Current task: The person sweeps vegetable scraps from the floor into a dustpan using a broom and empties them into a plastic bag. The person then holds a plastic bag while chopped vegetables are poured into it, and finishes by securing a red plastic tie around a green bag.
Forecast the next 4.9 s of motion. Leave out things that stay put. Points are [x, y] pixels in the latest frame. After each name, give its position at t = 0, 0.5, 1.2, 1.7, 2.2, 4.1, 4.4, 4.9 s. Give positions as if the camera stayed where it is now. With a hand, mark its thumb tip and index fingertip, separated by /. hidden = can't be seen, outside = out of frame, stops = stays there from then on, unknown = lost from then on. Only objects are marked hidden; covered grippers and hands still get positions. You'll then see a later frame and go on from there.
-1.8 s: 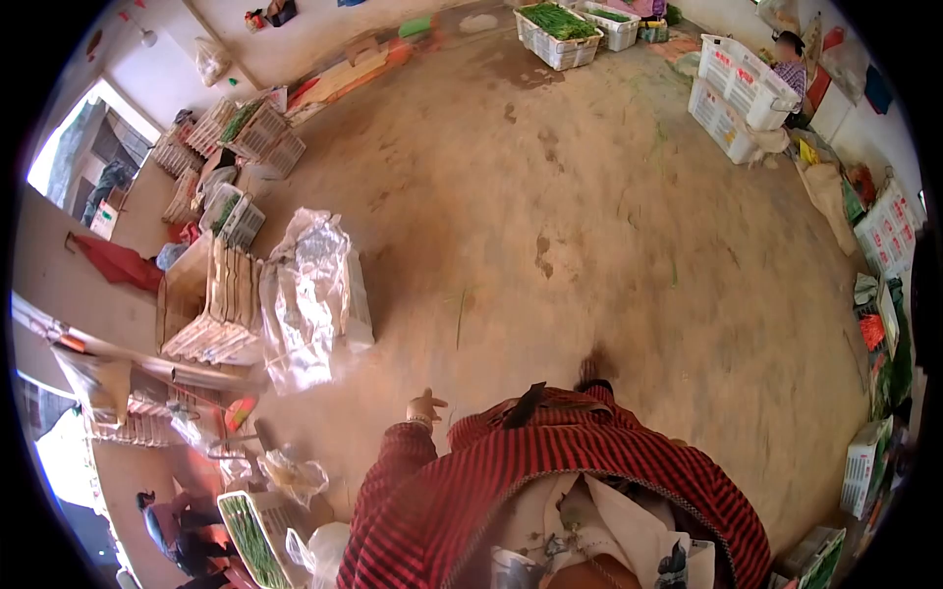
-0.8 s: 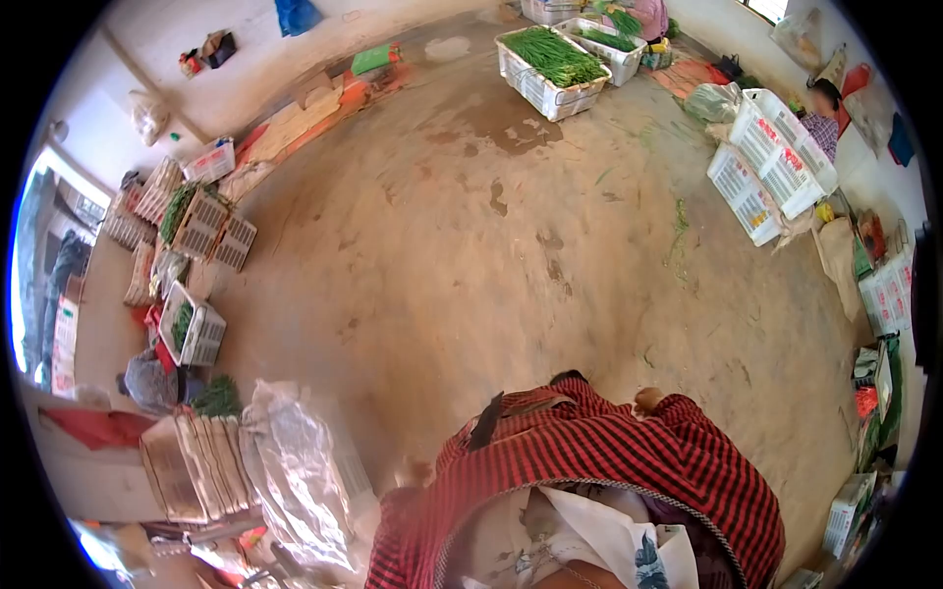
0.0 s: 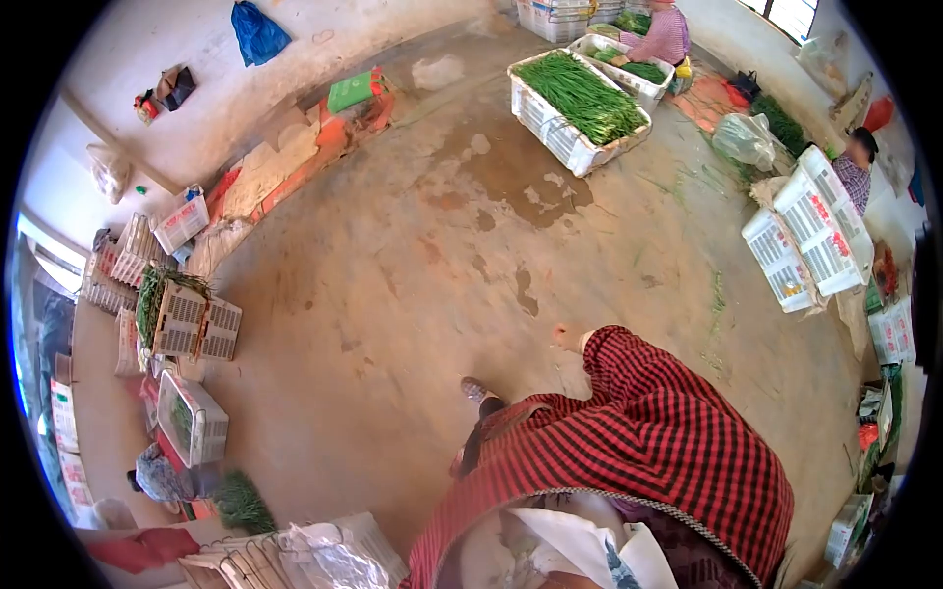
bundle of red plastic ties: [225, 183] [225, 183] [225, 183] [225, 183] [225, 183] [225, 183] [225, 183] [260, 104]
left hand: [437, 467]/[445, 476] [346, 373]/[355, 382] [272, 289]/[279, 300] [214, 168]/[217, 172] [215, 172]/[216, 177] [222, 82]/[224, 83] stops
right hand: [558, 339]/[556, 341] [558, 306]/[566, 311] [383, 147]/[382, 152] [368, 137]/[374, 140] [280, 89]/[281, 93] [275, 60]/[278, 62] [260, 67]/[263, 68] [263, 98]/[268, 96]

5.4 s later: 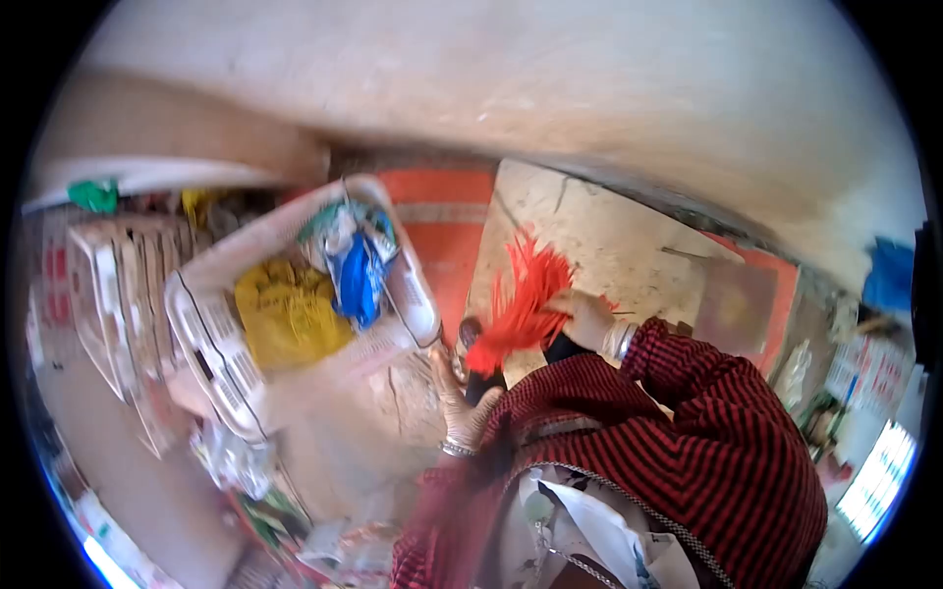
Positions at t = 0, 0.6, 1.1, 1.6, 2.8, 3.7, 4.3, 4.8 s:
bundle of red plastic ties: [519, 306] [583, 361] [720, 336] [833, 336] [906, 336] hidden hidden hidden
left hand: [496, 390]/[442, 360] [678, 453]/[686, 433] [788, 379]/[795, 368] [856, 358]/[863, 349] [907, 350]/[907, 343] unknown
right hand: [566, 320]/[545, 306] [671, 461]/[699, 423] [744, 441]/[741, 435] [766, 454]/[759, 449] [836, 441]/[833, 436] [857, 446]/[854, 441] [868, 442]/[863, 441] [890, 411]/[887, 407]

